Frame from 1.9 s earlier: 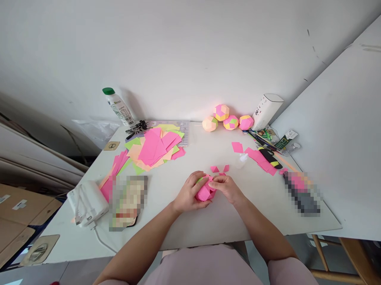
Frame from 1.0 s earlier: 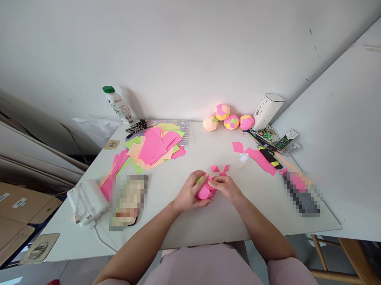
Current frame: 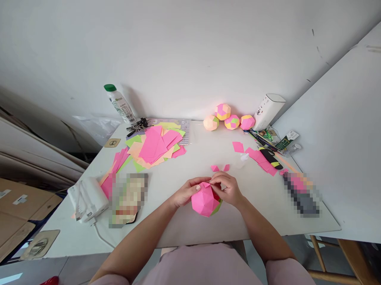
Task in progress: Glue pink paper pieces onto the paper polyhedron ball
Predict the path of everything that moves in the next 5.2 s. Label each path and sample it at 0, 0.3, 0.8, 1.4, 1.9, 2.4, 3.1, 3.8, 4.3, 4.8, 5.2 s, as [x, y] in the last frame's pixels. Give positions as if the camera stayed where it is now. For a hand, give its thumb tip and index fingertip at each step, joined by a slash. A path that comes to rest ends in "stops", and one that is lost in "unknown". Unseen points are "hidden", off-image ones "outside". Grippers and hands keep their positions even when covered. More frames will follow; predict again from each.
pink and green paper polyhedron ball: [206, 199] [205, 191] [205, 189] [204, 190] [205, 192] [205, 193] [205, 193] [205, 192] [206, 190] [204, 182] [204, 181]
left hand: [202, 185]/[211, 179] [199, 179]/[202, 170] [204, 183]/[206, 176] [203, 183]/[206, 178] [203, 183]/[206, 179] [202, 182]/[206, 180] [203, 183]/[207, 181] [203, 187]/[206, 178] [207, 203]/[207, 171] [209, 192]/[202, 169] [209, 189]/[201, 169]

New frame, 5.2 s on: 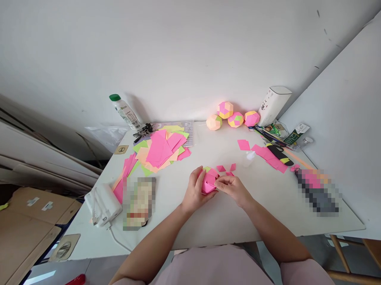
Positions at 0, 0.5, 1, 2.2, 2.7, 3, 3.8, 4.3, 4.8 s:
pink and green paper polyhedron ball: [210, 182] [212, 183] [210, 184] [208, 186] [208, 189] [208, 190] [209, 190] [210, 189] [209, 187]
left hand: [216, 190]/[206, 170] [218, 191]/[208, 171] [217, 197]/[209, 170] [216, 196]/[214, 176] [214, 192]/[217, 182] [214, 192]/[218, 183] [209, 187]/[218, 184] [209, 188]/[216, 181] [207, 187]/[214, 178]

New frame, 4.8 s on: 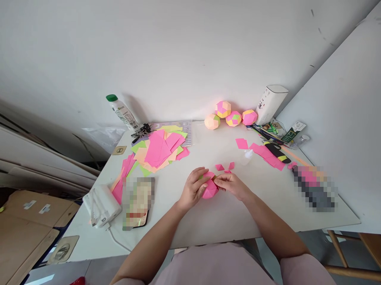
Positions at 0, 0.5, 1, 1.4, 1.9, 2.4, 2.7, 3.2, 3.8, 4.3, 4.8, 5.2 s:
left hand: [206, 185]/[213, 177] [213, 191]/[215, 177] [213, 190]/[215, 177] [212, 191]/[211, 172] [211, 190]/[202, 165] [212, 188]/[204, 165] [211, 187]/[204, 165] [213, 190]/[209, 170] [214, 191]/[213, 174] [214, 192]/[217, 178] stops
right hand: [214, 180]/[214, 186] [214, 181]/[214, 185] [214, 182]/[214, 187] [214, 182]/[212, 186] [212, 183]/[209, 179] [212, 182]/[208, 180] [212, 183]/[208, 181] [219, 182]/[214, 180] [215, 184]/[217, 183] [214, 186]/[220, 185] stops

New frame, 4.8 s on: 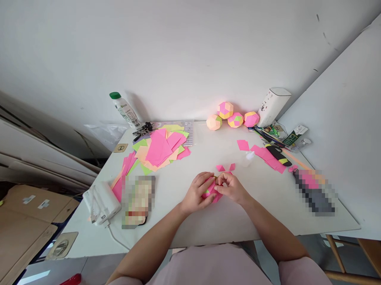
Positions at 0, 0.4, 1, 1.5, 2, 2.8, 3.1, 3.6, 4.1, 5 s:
left hand: [215, 193]/[218, 179] [215, 193]/[218, 180] [212, 189]/[217, 181] [212, 189]/[218, 188] [202, 178]/[210, 174] [204, 180]/[210, 172] [203, 181]/[210, 173] [206, 185]/[206, 167] [216, 201]/[210, 171] [218, 193]/[213, 172]
right hand: [215, 187]/[223, 186] [215, 187]/[223, 186] [215, 180]/[221, 183] [216, 181]/[222, 182] [220, 176]/[220, 178] [215, 181]/[213, 186] [215, 183]/[212, 187] [215, 186]/[211, 190] [229, 173]/[224, 176] [213, 182]/[214, 186]

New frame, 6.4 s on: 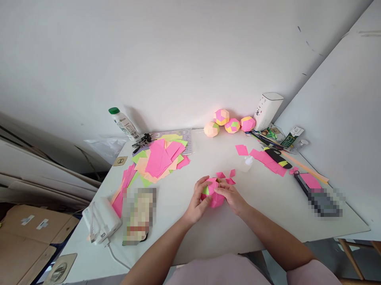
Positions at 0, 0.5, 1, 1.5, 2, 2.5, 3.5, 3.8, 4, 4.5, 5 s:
pink and green paper polyhedron ball: [214, 192] [213, 193] [215, 193] [215, 194] [213, 195] [214, 197] [214, 198] [215, 198] [215, 199] [213, 204] [212, 211]
left hand: [210, 195]/[213, 183] [211, 196]/[213, 184] [213, 198]/[215, 185] [214, 200]/[215, 185] [208, 194]/[213, 182] [209, 194]/[216, 183] [215, 206]/[216, 184] [216, 205]/[217, 185] [215, 204]/[217, 185] [207, 187]/[213, 188] [210, 197]/[204, 203]
right hand: [214, 187]/[214, 194] [213, 188]/[211, 194] [212, 191]/[216, 199] [211, 193]/[216, 201] [212, 199]/[209, 198] [213, 199]/[215, 202] [217, 197]/[220, 199] [216, 194]/[220, 199] [215, 195]/[219, 199] [213, 200]/[217, 203] [212, 204]/[215, 206]

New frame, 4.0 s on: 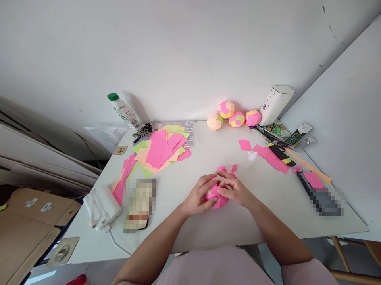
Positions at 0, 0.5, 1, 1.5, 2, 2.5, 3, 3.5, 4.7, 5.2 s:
pink and green paper polyhedron ball: [217, 193] [214, 198] [213, 205] [212, 205] [211, 205] [212, 206] [212, 202] [211, 206] [208, 177] [210, 180]
left hand: [217, 198]/[220, 180] [209, 181]/[215, 183] [211, 191]/[205, 197] [213, 190]/[206, 197] [213, 189]/[207, 196] [214, 189]/[207, 197] [213, 187]/[208, 195] [213, 204]/[208, 204] [210, 187]/[210, 189] [211, 191]/[210, 194]
right hand: [217, 189]/[221, 193] [215, 194]/[218, 197] [213, 198]/[216, 201] [212, 199]/[216, 202] [212, 199]/[216, 202] [212, 199]/[216, 202] [212, 195]/[215, 200] [212, 200]/[214, 201] [217, 183]/[218, 171] [234, 170]/[230, 179]

